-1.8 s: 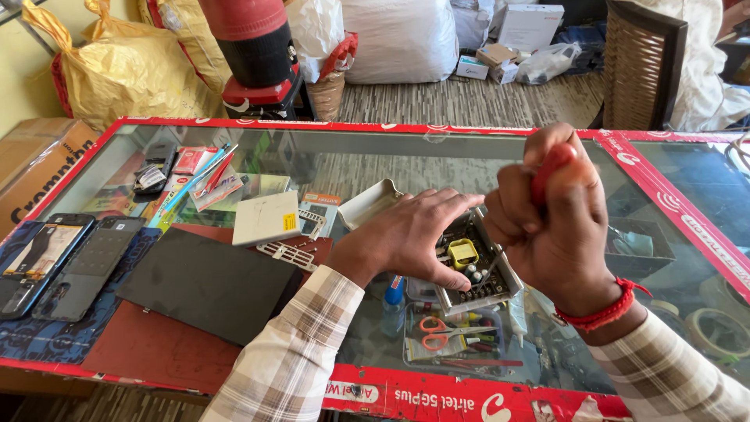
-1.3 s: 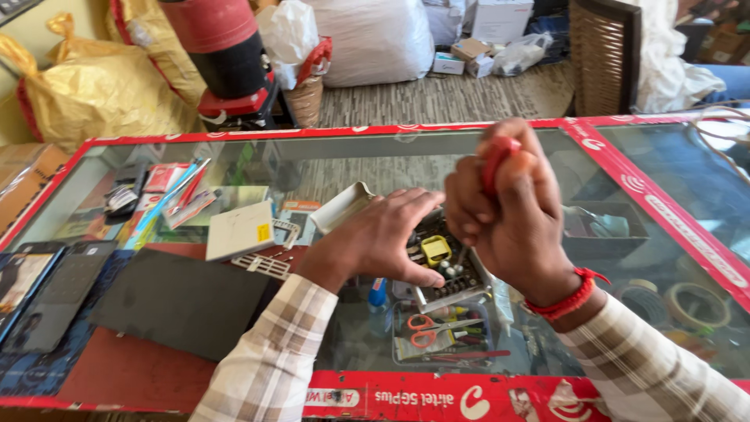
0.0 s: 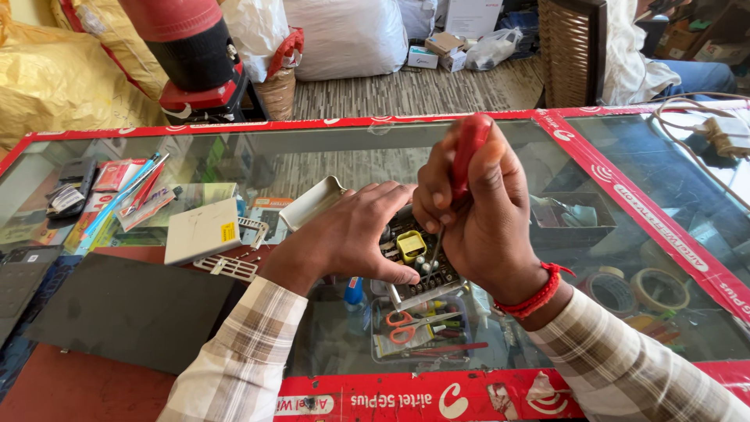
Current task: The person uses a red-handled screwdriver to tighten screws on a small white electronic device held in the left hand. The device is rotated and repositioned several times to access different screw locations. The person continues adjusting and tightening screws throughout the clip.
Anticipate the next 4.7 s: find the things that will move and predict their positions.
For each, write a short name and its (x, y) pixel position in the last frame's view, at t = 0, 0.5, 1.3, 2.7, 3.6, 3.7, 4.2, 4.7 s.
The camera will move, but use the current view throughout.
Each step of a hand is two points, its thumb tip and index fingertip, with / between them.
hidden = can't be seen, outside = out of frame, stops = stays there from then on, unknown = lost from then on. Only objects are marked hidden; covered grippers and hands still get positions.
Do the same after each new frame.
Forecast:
red-handled screwdriver: (457, 193) (450, 194) (445, 191) (435, 196) (443, 189) stops
right hand: (507, 147)/(449, 147) (495, 141)/(425, 132) (476, 155)/(445, 140) (468, 152)/(416, 157) (477, 149)/(415, 142) (480, 144)/(415, 140) stops

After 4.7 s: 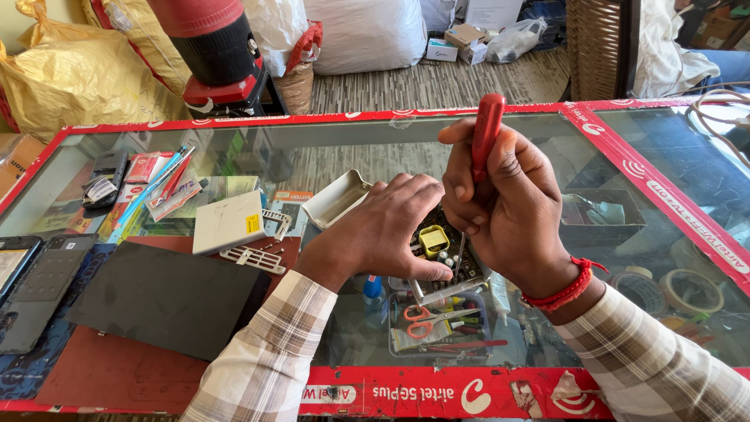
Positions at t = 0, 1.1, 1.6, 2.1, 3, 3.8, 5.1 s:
red-handled screwdriver: (478, 181) (483, 191) (480, 187) (476, 181) (471, 177) (473, 179) (456, 214)
left hand: (443, 280)/(437, 185) (442, 281)/(438, 188) (442, 281)/(438, 187) (441, 281)/(437, 191) (443, 282)/(435, 197) (443, 283)/(433, 202) (443, 313)/(438, 208)
right hand: (512, 136)/(450, 136) (532, 143)/(459, 138) (523, 126)/(461, 152) (500, 150)/(469, 134) (508, 147)/(454, 129) (492, 146)/(454, 147) (477, 186)/(434, 152)

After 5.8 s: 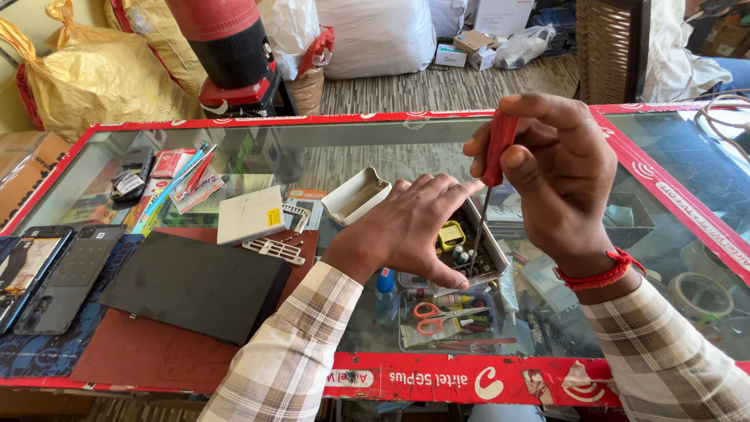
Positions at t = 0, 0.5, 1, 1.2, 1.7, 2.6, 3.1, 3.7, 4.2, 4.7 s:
red-handled screwdriver: (491, 185) (498, 182) (509, 175) (502, 174) (504, 173) (500, 174) (500, 170) (508, 170) (503, 166) (511, 164)
left hand: (458, 293)/(478, 181) (461, 292)/(478, 181) (444, 239)/(458, 187) (434, 217)/(443, 201) (429, 219)/(439, 214) (426, 221)/(445, 226) stops
right hand: (511, 160)/(515, 107) (488, 161)/(517, 86) (528, 148)/(537, 91) (500, 151)/(531, 85) (504, 144)/(530, 89) (509, 145)/(527, 81) (490, 142)/(528, 83) (514, 145)/(531, 85) (503, 146)/(525, 75) (510, 136)/(527, 82)

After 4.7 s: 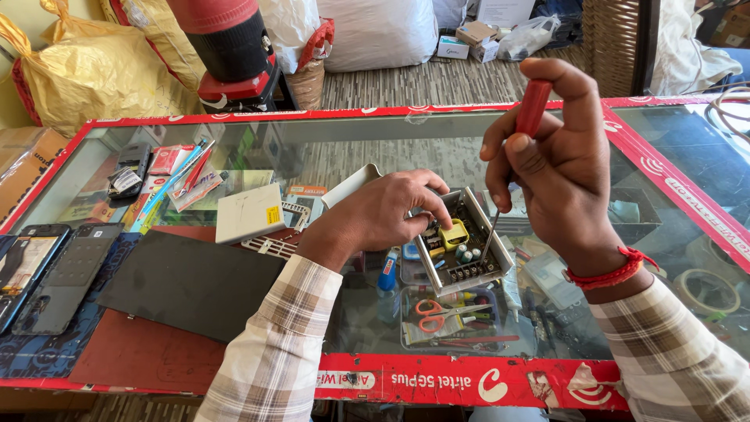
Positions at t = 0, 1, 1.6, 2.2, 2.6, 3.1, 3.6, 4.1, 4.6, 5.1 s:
red-handled screwdriver: (516, 164) (510, 184) (512, 182) (500, 176) (508, 175) (511, 177) (514, 175) (514, 172) (515, 172) (520, 170)
right hand: (516, 135)/(534, 76) (514, 176)/(522, 110) (523, 175)/(525, 113) (493, 165)/(513, 96) (497, 163)/(517, 91) (525, 146)/(534, 97) (530, 144)/(545, 87) (540, 138)/(551, 88) (540, 147)/(569, 79) (539, 137)/(558, 91)

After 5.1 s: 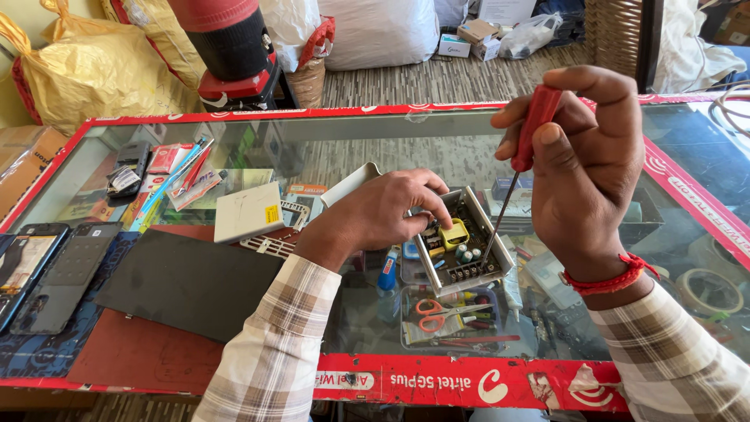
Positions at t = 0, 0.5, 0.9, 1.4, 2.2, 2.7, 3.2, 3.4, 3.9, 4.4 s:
red-handled screwdriver: (520, 169) (509, 172) (519, 165) (526, 162) (527, 160) (527, 158) (524, 160) (519, 157) (520, 159) (535, 157)
left hand: (428, 222)/(448, 226) (430, 220)/(450, 223) (433, 211)/(457, 173) (427, 197)/(454, 161) (442, 215)/(464, 173) (438, 222)/(451, 208) (439, 223)/(449, 217) stops
right hand: (539, 135)/(559, 88) (520, 144)/(546, 86) (530, 133)/(545, 77) (514, 126)/(546, 67) (521, 123)/(559, 69) (546, 125)/(560, 72) (539, 123)/(559, 76) (520, 125)/(549, 65) (525, 129)/(544, 69) (563, 123)/(576, 66)

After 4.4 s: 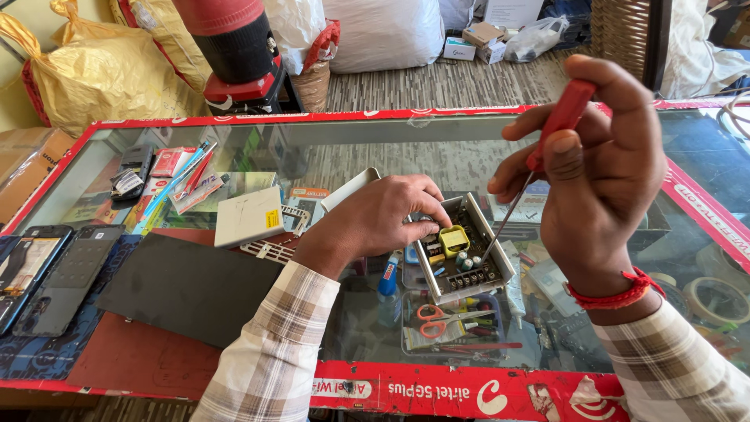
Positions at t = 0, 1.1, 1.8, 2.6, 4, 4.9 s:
red-handled screwdriver: (533, 170) (483, 197) (477, 201) (468, 202) (464, 212) (461, 207)
right hand: (561, 137)/(576, 77) (497, 171)/(513, 115) (481, 186)/(505, 107) (483, 181)/(497, 122) (479, 213)/(468, 134) (467, 200)/(485, 114)

